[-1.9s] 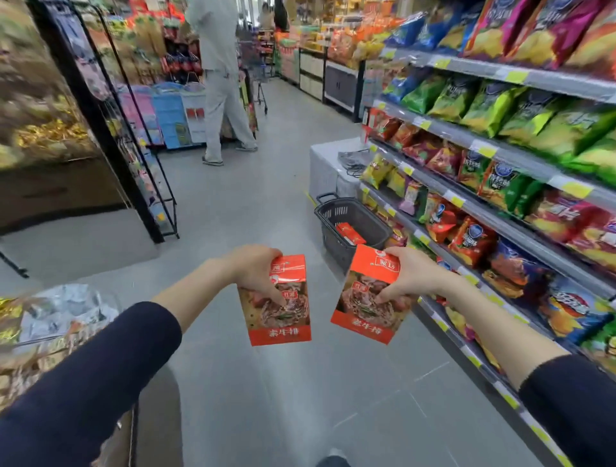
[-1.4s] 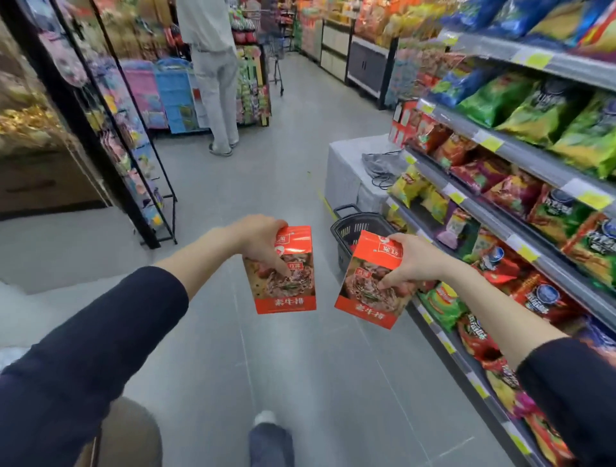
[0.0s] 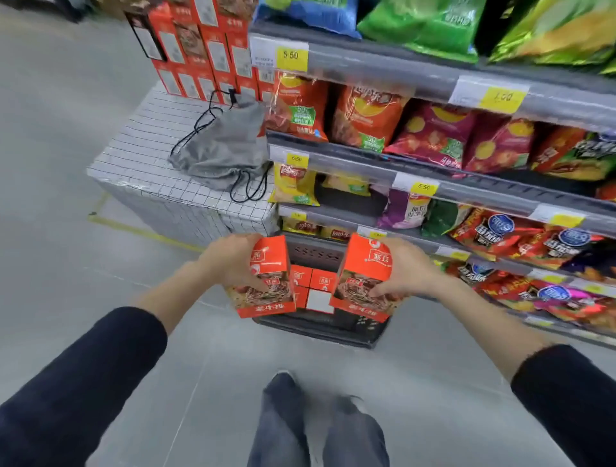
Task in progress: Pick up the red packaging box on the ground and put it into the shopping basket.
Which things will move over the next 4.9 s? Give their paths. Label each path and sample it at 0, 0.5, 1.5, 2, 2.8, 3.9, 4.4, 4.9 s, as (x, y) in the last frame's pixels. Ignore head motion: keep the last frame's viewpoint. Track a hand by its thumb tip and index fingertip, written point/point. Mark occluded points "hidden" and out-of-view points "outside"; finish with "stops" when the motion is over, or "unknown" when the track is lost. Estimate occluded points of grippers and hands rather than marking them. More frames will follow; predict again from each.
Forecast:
red packaging box: (265, 279) (279, 263) (302, 268) (304, 265) (305, 255) hidden hidden hidden
red packaging box: (368, 278) (329, 267) (324, 267) (326, 267) (335, 261) hidden hidden hidden
left hand: (273, 287)/(264, 236) (279, 270)/(276, 236) (296, 281)/(298, 255) (303, 274)/(307, 243) (326, 233)/(340, 189) outside unknown
right hand: (367, 294)/(374, 248) (329, 282)/(340, 252) (323, 277)/(329, 254) (329, 281)/(331, 251) (410, 261)/(430, 220) unknown

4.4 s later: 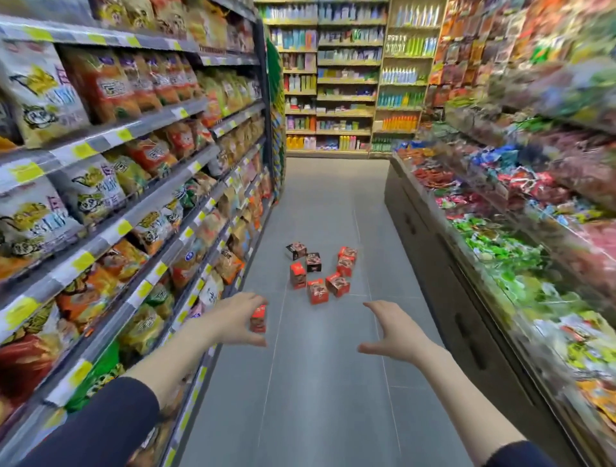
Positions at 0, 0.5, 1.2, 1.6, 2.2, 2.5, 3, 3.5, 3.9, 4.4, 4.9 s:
left hand: (273, 338)/(270, 294) (261, 264)/(261, 240) (264, 210)/(265, 198) (272, 208)/(275, 200) (297, 265)/(300, 258) (309, 285)/(312, 276) (310, 305)/(311, 299) (312, 280)/(315, 278) (312, 275)/(315, 276) (298, 268)/(305, 264) (294, 278)/(304, 269)
right hand: (354, 346)/(364, 298) (321, 271)/(328, 242) (306, 211)/(309, 198) (308, 208)/(313, 199) (317, 263)/(321, 255) (319, 286)/(322, 278) (322, 298)/(322, 290) (319, 288)/(319, 275) (317, 287)/(317, 275) (317, 283)/(317, 274) (314, 279)/(319, 275)

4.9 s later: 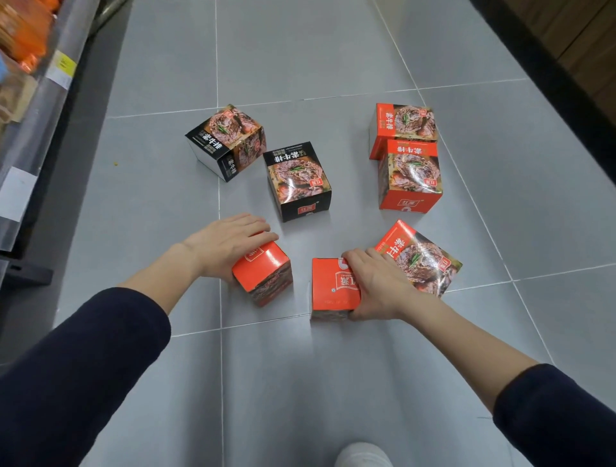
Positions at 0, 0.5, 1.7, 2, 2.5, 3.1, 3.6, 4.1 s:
red packaging box: (263, 272) (225, 299) hidden hidden hidden hidden hidden hidden
red packaging box: (337, 287) (326, 304) hidden hidden hidden hidden hidden hidden
left hand: (241, 294)/(273, 240) (219, 325)/(229, 236) unknown
right hand: (336, 314)/(342, 260) (318, 327)/(332, 261) unknown

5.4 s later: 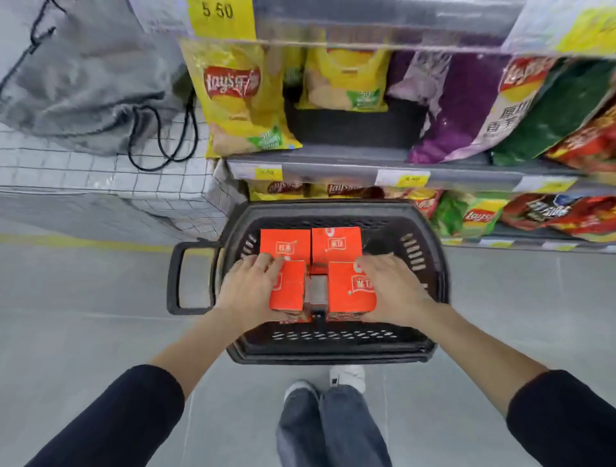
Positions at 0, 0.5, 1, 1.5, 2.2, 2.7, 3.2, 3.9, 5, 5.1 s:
red packaging box: (287, 288) (292, 284) (299, 289) (290, 292) hidden hidden hidden hidden hidden hidden
red packaging box: (351, 289) (331, 282) (333, 283) (338, 288) (338, 288) hidden hidden hidden hidden hidden
left hand: (294, 321)/(278, 259) (295, 309)/(283, 263) (295, 321)/(293, 272) (290, 280)/(293, 226) unknown
right hand: (347, 316)/(351, 258) (337, 310)/(336, 267) (347, 318)/(337, 272) (403, 280)/(398, 230) unknown

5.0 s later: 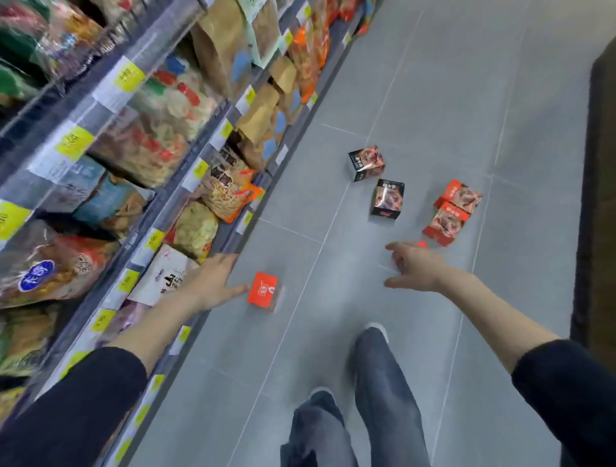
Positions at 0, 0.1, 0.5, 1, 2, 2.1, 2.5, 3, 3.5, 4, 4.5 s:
red packaging box: (263, 290) (263, 290) (267, 292) (258, 292) (347, 252) (348, 250) (342, 248) (323, 246) (218, 261) outside hidden
red packaging box: (420, 246) (420, 246) (420, 246) (417, 261) (412, 249) (412, 242) (411, 233) (399, 244) (335, 208) (79, 305) hidden
left hand: (250, 284)/(235, 252) (259, 282)/(243, 253) (285, 287)/(258, 266) (278, 293)/(260, 271) (362, 258)/(363, 228) (362, 257)/(364, 226) (355, 255)/(356, 223) (340, 247)/(328, 209) (233, 248)/(191, 192) outside unknown
right hand: (383, 281)/(388, 244) (376, 273)/(380, 242) (377, 264)/(382, 243) (400, 282)/(405, 263) (407, 257)/(408, 238) (405, 239)/(409, 227) (404, 242)/(416, 217) (394, 240)/(403, 223) (328, 193)/(333, 160) outside unknown

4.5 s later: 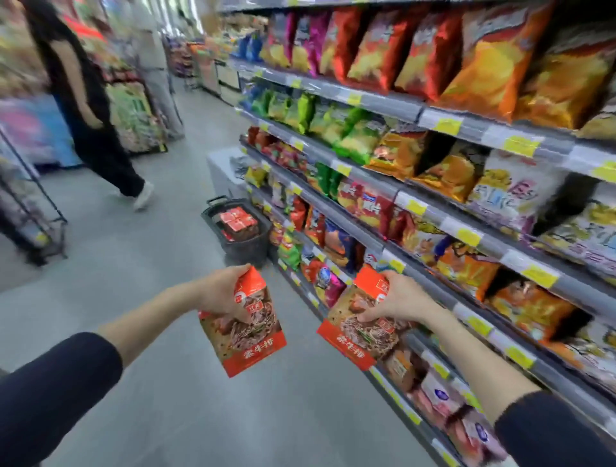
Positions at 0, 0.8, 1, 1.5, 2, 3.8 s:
red packaging box: (244, 323) (55, 250) (77, 219) (118, 165) (169, 152) (221, 209)
red packaging box: (364, 319) (141, 230) (147, 206) (169, 162) (205, 163) (250, 248)
left hand: (256, 321)/(252, 267) (63, 242)/(60, 220) (85, 214)/(86, 194) (123, 163)/(131, 148) (171, 152)/(185, 142) (221, 211)/(234, 200)
right hand: (356, 319)/(373, 286) (130, 227)/(149, 209) (136, 205)/(152, 188) (161, 162)/(176, 151) (197, 161)/(224, 160) (248, 240)/(261, 244)

